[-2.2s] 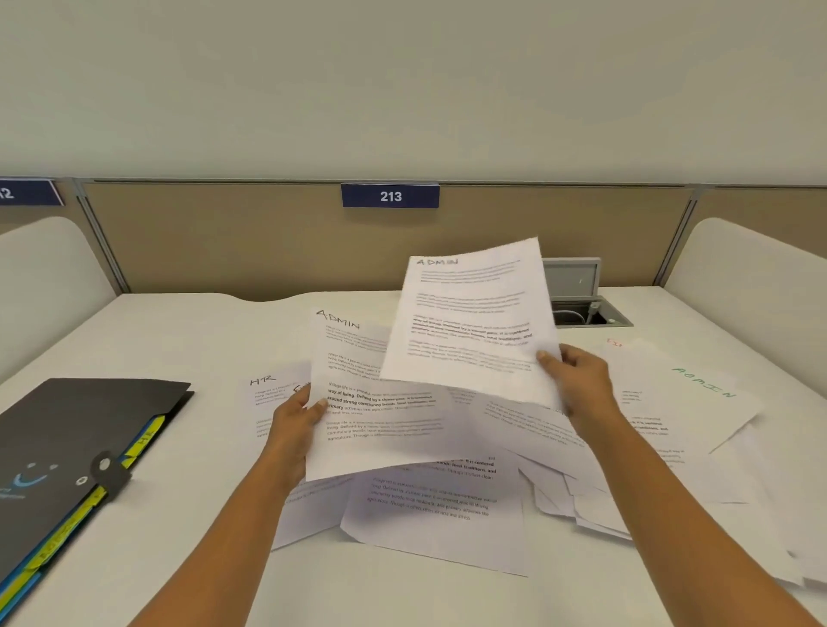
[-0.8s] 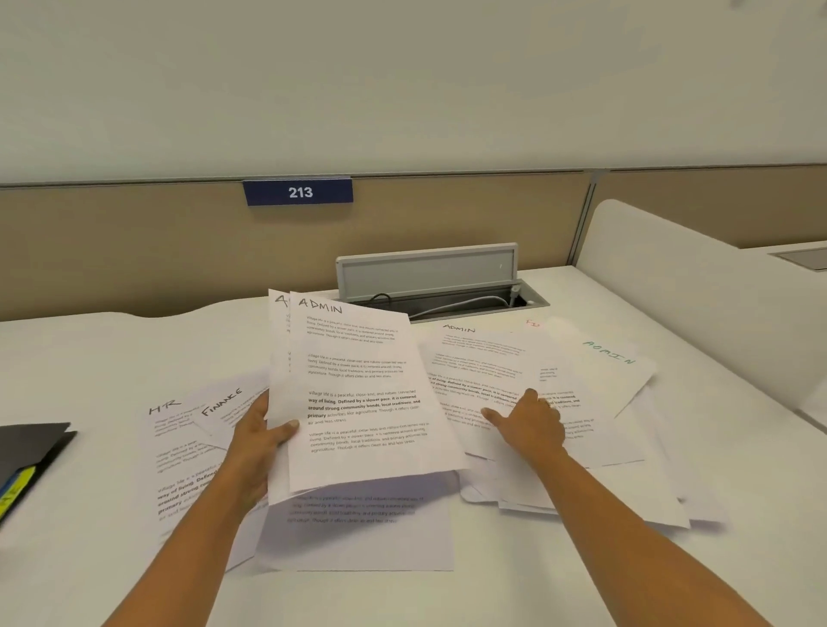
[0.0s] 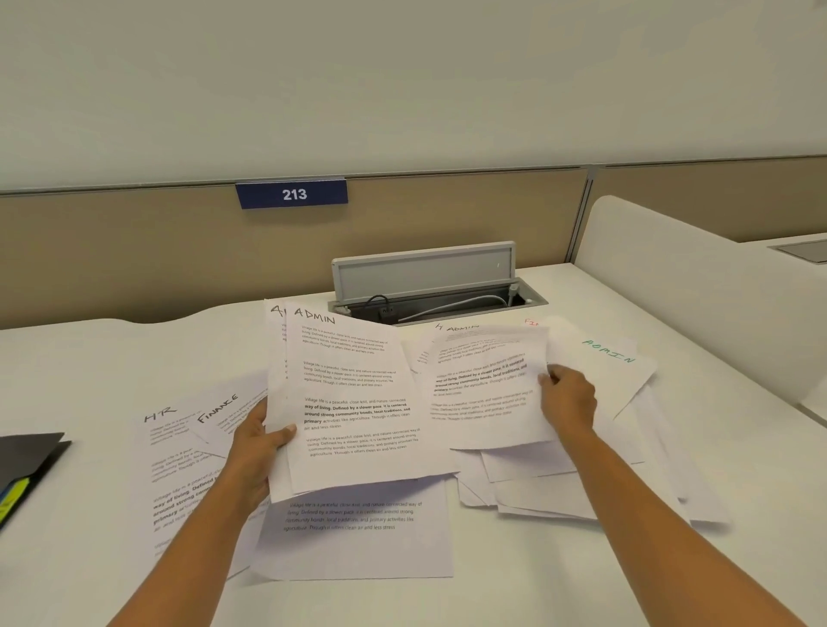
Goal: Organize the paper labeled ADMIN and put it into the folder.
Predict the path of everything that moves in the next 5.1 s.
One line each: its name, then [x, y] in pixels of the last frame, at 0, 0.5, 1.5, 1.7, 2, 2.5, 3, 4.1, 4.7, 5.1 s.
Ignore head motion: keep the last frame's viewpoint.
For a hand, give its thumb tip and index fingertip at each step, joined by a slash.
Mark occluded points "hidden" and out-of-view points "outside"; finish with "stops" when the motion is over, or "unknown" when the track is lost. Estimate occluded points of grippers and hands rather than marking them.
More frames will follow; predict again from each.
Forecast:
stack of ADMIN papers: [351, 398] [351, 397] [388, 389] [395, 406] [398, 408] [393, 396] [396, 399] [403, 388] [438, 388] [437, 392]
printed ADMIN sheet: [485, 385] [463, 277] [415, 391] [437, 400] [458, 402] [471, 387] [480, 387] hidden hidden hidden
printed ADMIN sheet: [545, 406] [545, 406] [545, 406] [545, 406] [545, 406] [540, 400] [548, 397] [460, 345] [470, 380] [474, 387]
left hand: [299, 430]/[292, 392] [308, 427]/[300, 391] [317, 406]/[319, 376] [346, 419]/[338, 390] [349, 433]/[335, 386] [352, 434]/[331, 390] [359, 439]/[336, 398] [359, 412]/[342, 378] [368, 389]/[375, 377] [383, 416]/[372, 378]
right hand: [549, 373]/[548, 370] [548, 284]/[542, 267] [462, 425]/[460, 394] [464, 425]/[461, 388] [468, 418]/[467, 386] [558, 410]/[571, 394] [558, 424]/[593, 391] [522, 353]/[519, 347] [500, 400]/[500, 382] [525, 394]/[528, 388]

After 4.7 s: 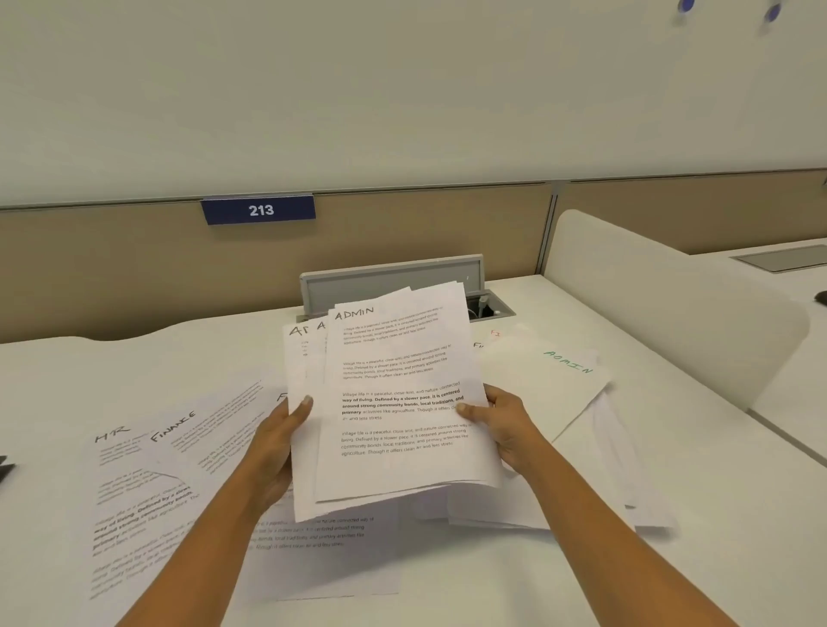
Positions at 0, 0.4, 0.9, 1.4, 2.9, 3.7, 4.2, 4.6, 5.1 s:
printed ADMIN sheet: [403, 392] [406, 400] [390, 403] [389, 404] hidden hidden hidden hidden hidden
blank sheet with green ADMIN label: [539, 388] [539, 388] [527, 394] [510, 381] [420, 402] [401, 407] [398, 411] stops
blank sheet with green ADMIN label: hidden [529, 488] [529, 488] [529, 488] [529, 488] [526, 445] [527, 443] [531, 430] [511, 329]
left hand: [319, 403]/[328, 391] [336, 430]/[328, 392] [329, 431]/[319, 392] [329, 432]/[319, 393] [336, 403]/[340, 387] [342, 430]/[330, 401] stops
right hand: [454, 412]/[454, 393] [482, 405]/[487, 399] [524, 433]/[566, 421] [572, 400]/[574, 372] [461, 424]/[467, 395] [537, 443]/[576, 434] [578, 426]/[594, 402] [588, 390]/[589, 378] [583, 293]/[585, 295]

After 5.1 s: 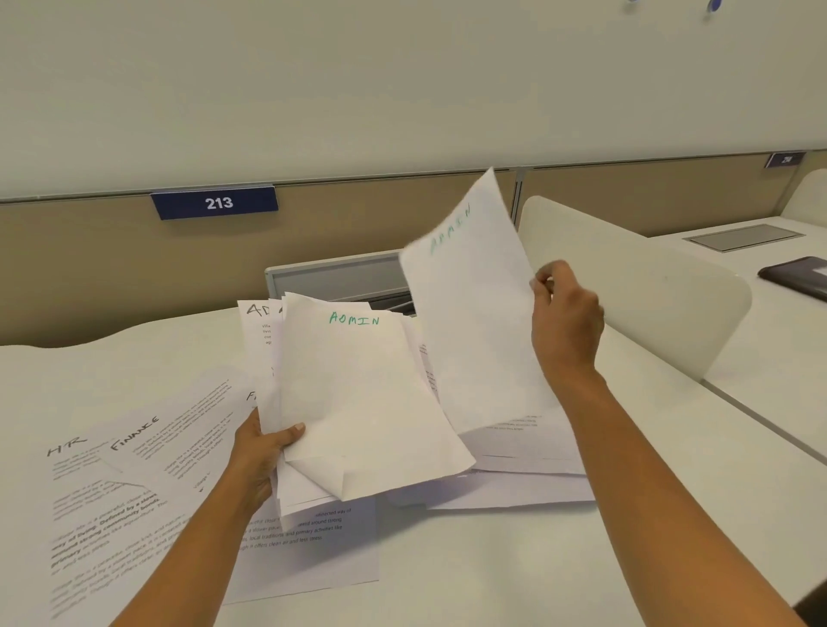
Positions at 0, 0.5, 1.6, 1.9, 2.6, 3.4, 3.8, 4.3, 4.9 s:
stack of ADMIN papers: [354, 401] [354, 424] [386, 365] [374, 364] [337, 348] [340, 367] [336, 369] [333, 357] [317, 388]
blank sheet with green ADMIN label: [364, 397] [307, 400] hidden hidden hidden hidden hidden hidden hidden
blank sheet with green ADMIN label: [476, 314] [399, 328] [347, 375] [316, 378] [185, 379] [233, 387] [238, 390] [251, 372] [249, 411]
left hand: [307, 427]/[293, 401] [302, 425]/[290, 398] [304, 483]/[307, 394] [277, 395]/[295, 373] [276, 398]/[276, 359] [305, 396]/[293, 387] [304, 408]/[293, 400] [290, 402]/[281, 411] [246, 413]/[250, 418]
right hand: [544, 275]/[545, 277] [488, 292]/[488, 289] [439, 373]/[440, 365] [427, 371]/[428, 363] [384, 374]/[385, 347] [373, 383]/[381, 366] [371, 396]/[379, 376] [368, 402]/[375, 384] [363, 395]/[359, 387]

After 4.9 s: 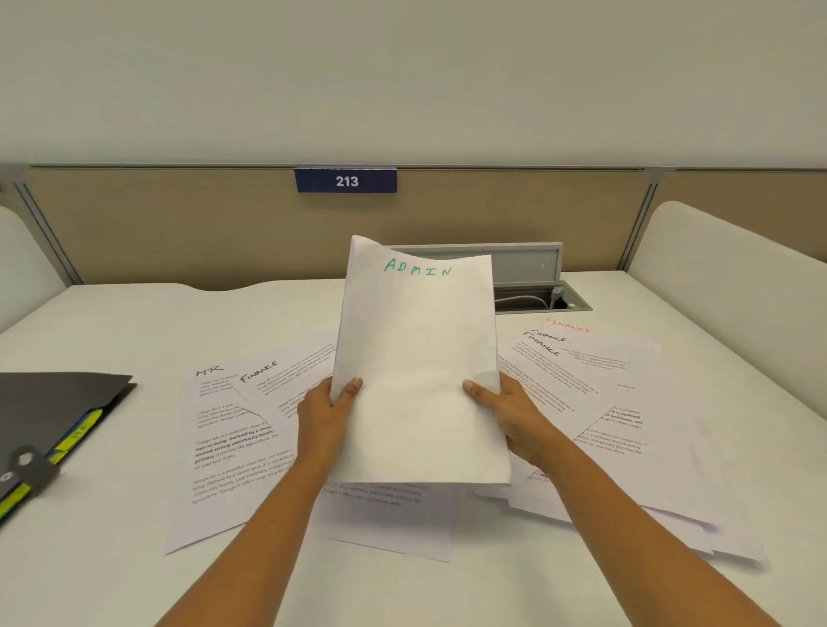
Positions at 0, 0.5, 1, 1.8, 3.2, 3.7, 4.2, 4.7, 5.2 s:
stack of ADMIN papers: [419, 365] [345, 397] [194, 441] [120, 468] [75, 484] [29, 471] outside outside outside
blank sheet with green ADMIN label: [419, 365] [345, 397] [194, 441] [120, 468] [74, 477] [29, 468] outside outside outside
dark gray smiley folder: [39, 427] [39, 427] [39, 427] outside outside outside outside outside outside
left hand: [355, 374]/[356, 379] [215, 429]/[219, 437] outside outside outside outside outside outside outside
right hand: [462, 380]/[457, 371] [395, 393]/[394, 385] [254, 432]/[252, 425] [185, 455]/[179, 451] [143, 428]/[156, 427] [104, 449]/[123, 432] outside/[14, 482] [95, 543]/[33, 514] [13, 496]/outside

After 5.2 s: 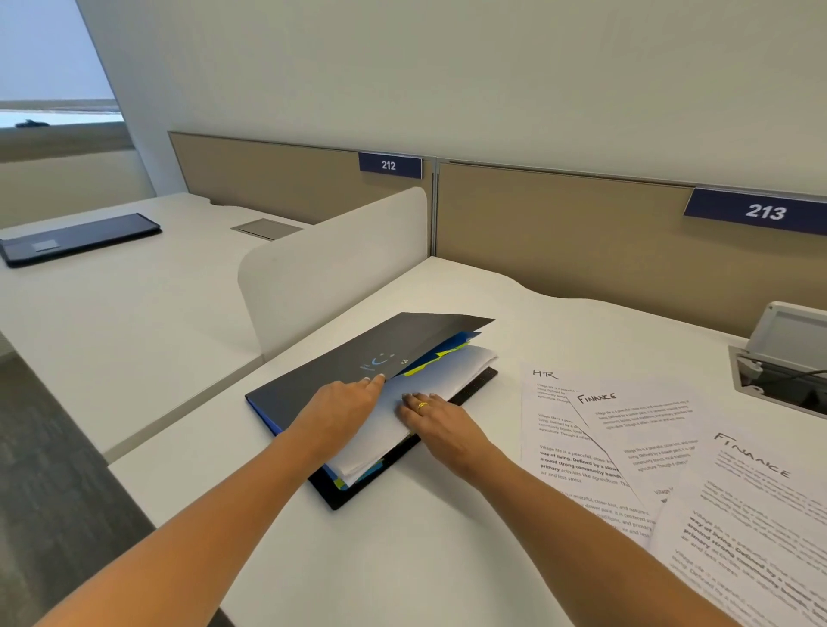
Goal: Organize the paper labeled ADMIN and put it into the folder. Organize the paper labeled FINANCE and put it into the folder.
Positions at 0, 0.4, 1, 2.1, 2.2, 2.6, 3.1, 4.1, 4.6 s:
printed FINANCE sheet: [756, 537] [756, 537] [756, 537] [756, 537] [756, 537] [756, 537] [756, 537] outside outside
printed FINANCE sheet: [642, 440] [642, 440] [642, 440] [642, 440] [642, 440] [642, 440] [642, 440] [642, 440] [628, 425]
left hand: [360, 389]/[387, 354] [359, 383]/[381, 349] [358, 380]/[383, 346] [376, 429]/[379, 410] [375, 430]/[379, 412] [443, 437]/[436, 417] [636, 539]/[589, 480] [692, 532]/[635, 464] [663, 472]/[631, 444]
right hand: [423, 419]/[403, 406] [395, 406]/[380, 386] [436, 416]/[435, 388] [439, 420]/[437, 405] [446, 426]/[444, 395] [529, 451]/[531, 418] [657, 525]/[698, 497] [786, 540]/outside outside

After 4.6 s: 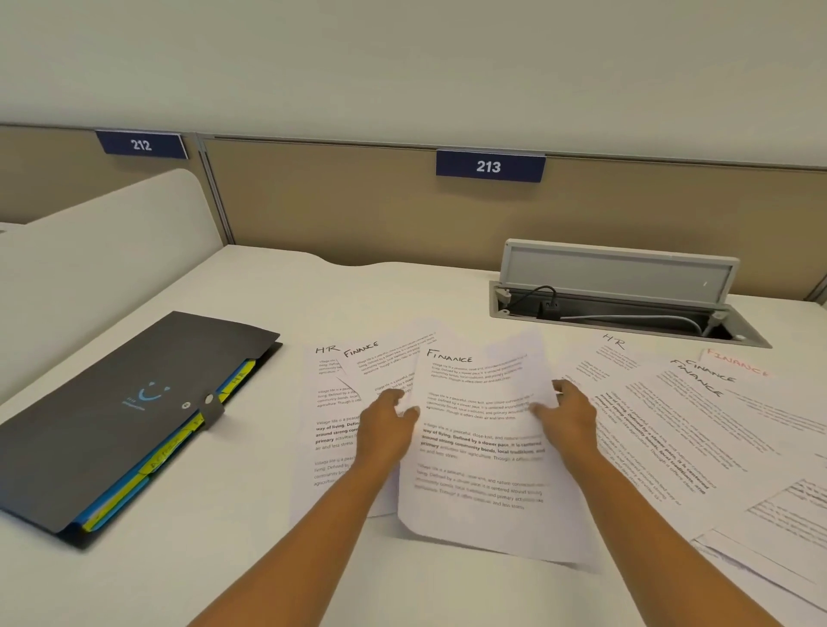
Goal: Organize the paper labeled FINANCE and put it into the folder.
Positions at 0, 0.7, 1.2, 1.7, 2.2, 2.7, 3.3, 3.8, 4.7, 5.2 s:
printed FINANCE sheet: [488, 442] [491, 419] [486, 403] [467, 415] [493, 423] [481, 413] [490, 413] [494, 414] [528, 428] [543, 505]
printed FINANCE sheet: [390, 372] [397, 395] [393, 400] [371, 411] [402, 480] [399, 476] [401, 468] [407, 468] [445, 467] [464, 459]
printed FINANCE sheet: [675, 437] [675, 437] [675, 437] [675, 437] [675, 437] [671, 434] [645, 438] [643, 440] [650, 332] [570, 401]
left hand: [416, 403]/[398, 387] [397, 398]/[358, 375] [376, 362]/[380, 348] [383, 349]/[405, 352] [446, 408]/[446, 374] [439, 407]/[439, 378] [444, 405]/[442, 376] [446, 408]/[446, 378] [478, 398]/[479, 375] [499, 376]/[512, 370]
right hand: [534, 402]/[551, 384] [535, 381]/[537, 374] [538, 370]/[536, 364] [521, 375]/[530, 371] [591, 436]/[613, 415] [603, 479]/[611, 451] [657, 475]/[725, 476] [659, 484]/[751, 478] [800, 368]/[795, 346] [645, 454]/[657, 446]

